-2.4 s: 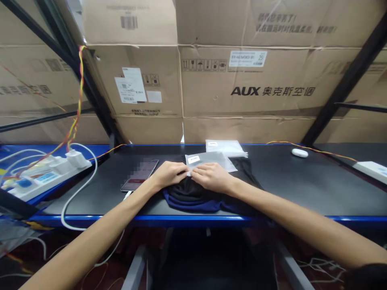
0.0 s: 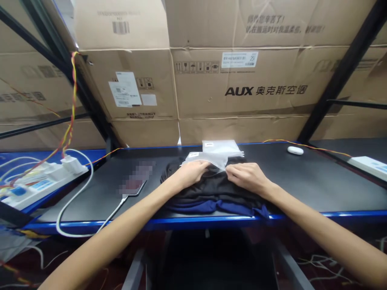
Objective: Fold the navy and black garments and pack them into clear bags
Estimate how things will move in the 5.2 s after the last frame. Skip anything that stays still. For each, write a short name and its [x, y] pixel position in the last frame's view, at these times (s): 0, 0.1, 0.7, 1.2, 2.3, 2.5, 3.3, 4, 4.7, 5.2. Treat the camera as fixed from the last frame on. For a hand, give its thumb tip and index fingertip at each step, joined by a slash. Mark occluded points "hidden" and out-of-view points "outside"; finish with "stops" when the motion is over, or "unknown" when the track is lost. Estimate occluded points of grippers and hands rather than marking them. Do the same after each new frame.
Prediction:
clear plastic bag with white label: [209, 159] [209, 159] [205, 161] [213, 149] [223, 148] stops
black garment: hidden [210, 168] [203, 180] [203, 178] [221, 173] [222, 174] [229, 165] [234, 173] [216, 171] [219, 172]
right hand: [228, 171]/[229, 174] [230, 170]/[231, 174] [227, 172]/[218, 166] [232, 152]/[223, 150] [236, 174]/[230, 172] [236, 173]/[230, 172] [244, 175]/[234, 169] [246, 171]/[237, 165] [245, 176]/[236, 168] [246, 176]/[236, 169]

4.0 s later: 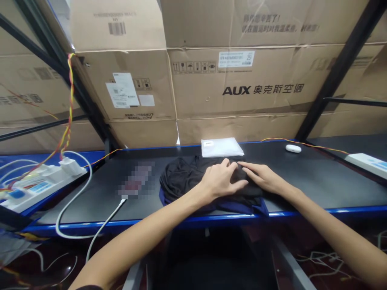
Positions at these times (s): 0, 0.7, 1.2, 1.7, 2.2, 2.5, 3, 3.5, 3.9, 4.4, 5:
black garment: [232, 172] [215, 170] [217, 171] [209, 168] [207, 173] [208, 173] [209, 173] [210, 180] [213, 178] [214, 176] [214, 175]
left hand: [246, 184]/[237, 170] [197, 175]/[201, 172] [214, 182]/[215, 174] [181, 159]/[182, 155] [172, 166]/[173, 163] [184, 168]/[188, 165] [183, 167]/[186, 167] [172, 194]/[178, 198] [187, 170]/[194, 166] [200, 163]/[203, 163] [201, 157]/[201, 153]
right hand: [244, 170]/[236, 164] [244, 175]/[235, 167] [245, 175]/[235, 168] [245, 175]/[236, 169] [245, 175]/[235, 169] [244, 172]/[234, 168] [240, 177]/[238, 178] [248, 197]/[240, 199] [248, 174]/[243, 169] [245, 158]/[244, 159] [240, 160]/[241, 160]

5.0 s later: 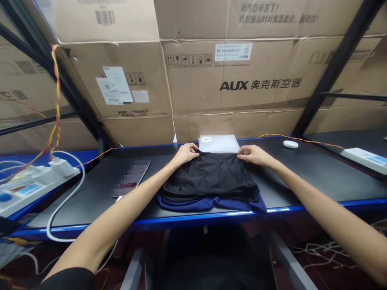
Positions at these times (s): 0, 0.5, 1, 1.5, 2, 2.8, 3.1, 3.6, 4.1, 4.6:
left hand: [199, 155]/[198, 151] [199, 173]/[201, 160] unknown
right hand: [238, 156]/[239, 157] [223, 164]/[218, 157] [217, 182]/[208, 165] [217, 180]/[209, 165] unknown

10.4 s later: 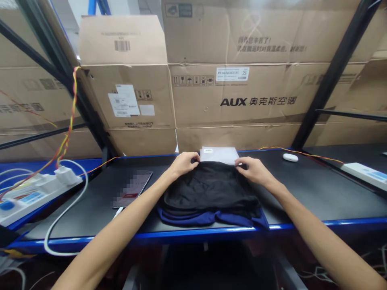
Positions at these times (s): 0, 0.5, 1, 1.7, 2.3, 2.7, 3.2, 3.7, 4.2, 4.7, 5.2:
black garment: [210, 184] [210, 189] [210, 190] [210, 185] [205, 185] [203, 185] [207, 183] [221, 185] [215, 181] [218, 178] [235, 191]
left hand: [197, 163]/[200, 163] [192, 179]/[197, 180] [179, 202]/[182, 195] [182, 174]/[180, 175] [172, 177]/[159, 181] [171, 179]/[163, 183] [189, 167]/[189, 162] [219, 193]/[217, 188] [202, 180]/[190, 183] [208, 176]/[205, 171] [250, 205]/[249, 188]
right hand: [238, 168]/[233, 168] [241, 186]/[234, 184] [249, 196]/[242, 190] [241, 182]/[247, 182] [226, 181]/[227, 181] [198, 204]/[193, 188] [220, 191]/[216, 181] [234, 190]/[227, 181] unknown

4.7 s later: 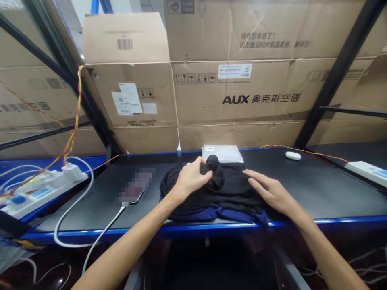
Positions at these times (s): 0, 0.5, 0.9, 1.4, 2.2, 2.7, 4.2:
clear plastic bag with white label: [223, 154] [223, 154] [223, 154] [223, 154] [220, 154] [206, 161] [207, 163]
black garment: [220, 176] [237, 188] [232, 183] [231, 185] [232, 185] [231, 185] [211, 181]
left hand: [210, 173]/[207, 168] [252, 202]/[251, 185] [213, 188]/[214, 174] [202, 187]/[202, 174] [207, 171]/[210, 163] [192, 177]/[202, 173] [199, 174]/[204, 170]
right hand: [250, 182]/[243, 173] [258, 185]/[251, 178] [241, 184]/[233, 170] [231, 199]/[220, 178] [233, 200]/[221, 177] [235, 193]/[220, 178] [217, 192]/[202, 179]

